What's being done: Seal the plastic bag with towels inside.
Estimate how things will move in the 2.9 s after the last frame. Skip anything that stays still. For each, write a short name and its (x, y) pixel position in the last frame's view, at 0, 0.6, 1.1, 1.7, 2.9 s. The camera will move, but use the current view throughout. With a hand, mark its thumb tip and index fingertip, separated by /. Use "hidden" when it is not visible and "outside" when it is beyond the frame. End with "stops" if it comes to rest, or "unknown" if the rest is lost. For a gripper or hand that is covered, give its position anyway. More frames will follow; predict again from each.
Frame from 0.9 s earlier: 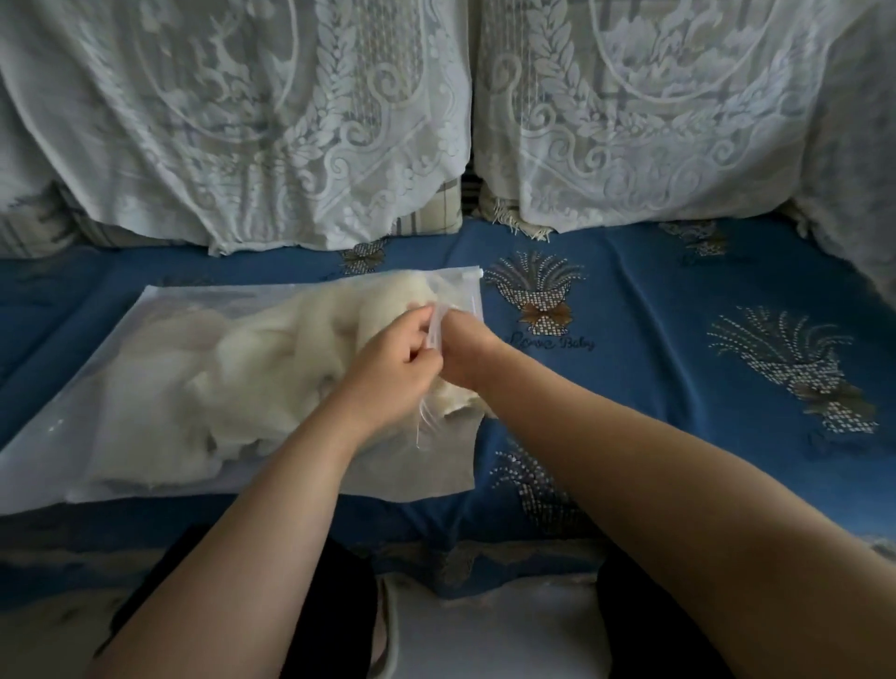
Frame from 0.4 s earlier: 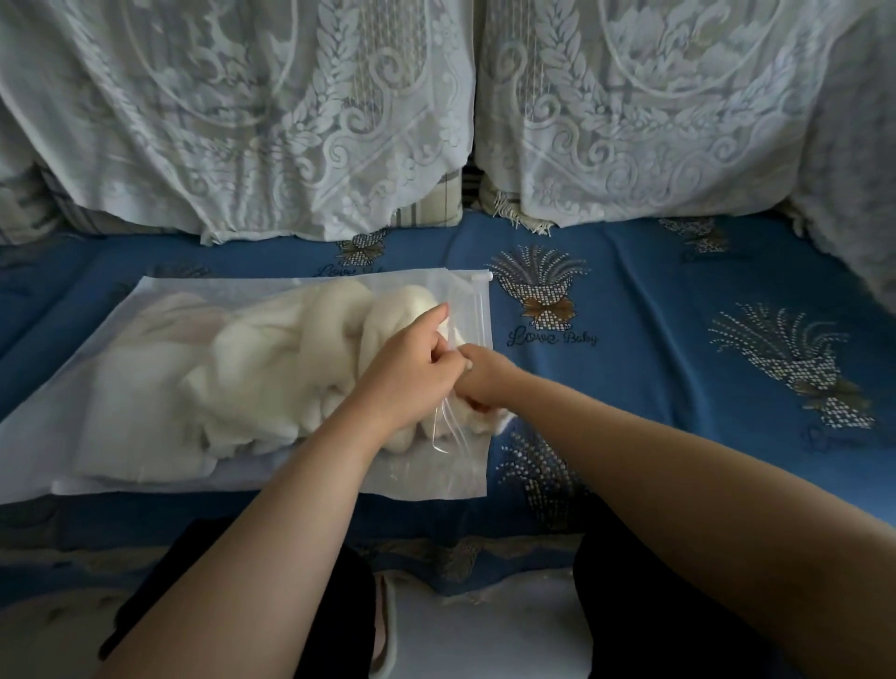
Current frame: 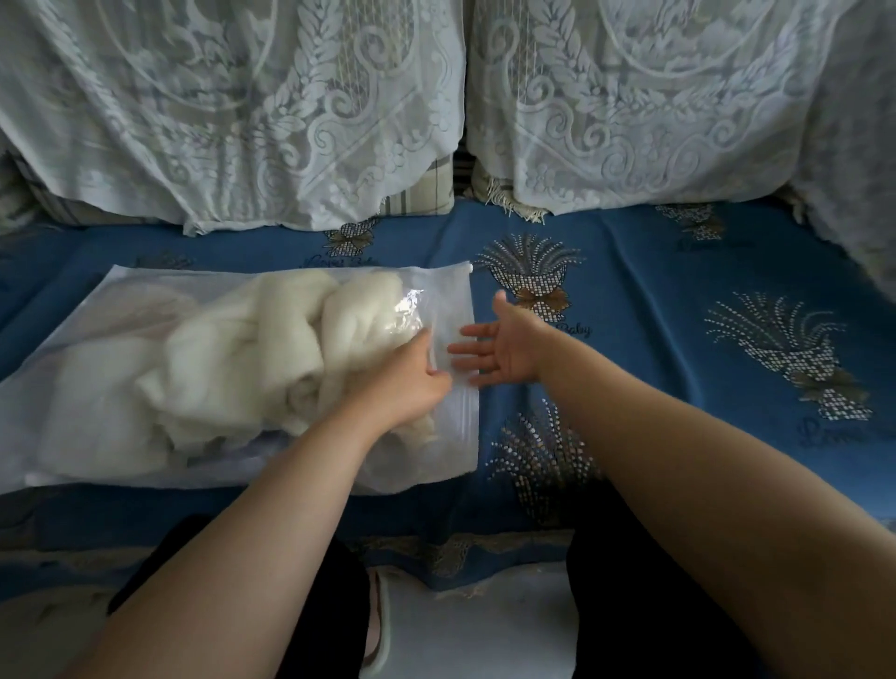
translucent plastic zip bag: (246, 378) (250, 372) (257, 359) (261, 347) (269, 343)
small white towel: (361, 343) (389, 366) (399, 374) (407, 356) (383, 291)
left hand: (446, 369)/(436, 331) (428, 259)/(426, 262) (480, 267)/(463, 278) (459, 222)/(453, 235) (477, 288)/(474, 289)
right hand: (494, 287)/(458, 332) (446, 346)/(474, 331) (477, 256)/(474, 279) (451, 315)/(455, 321) (477, 395)/(490, 408)

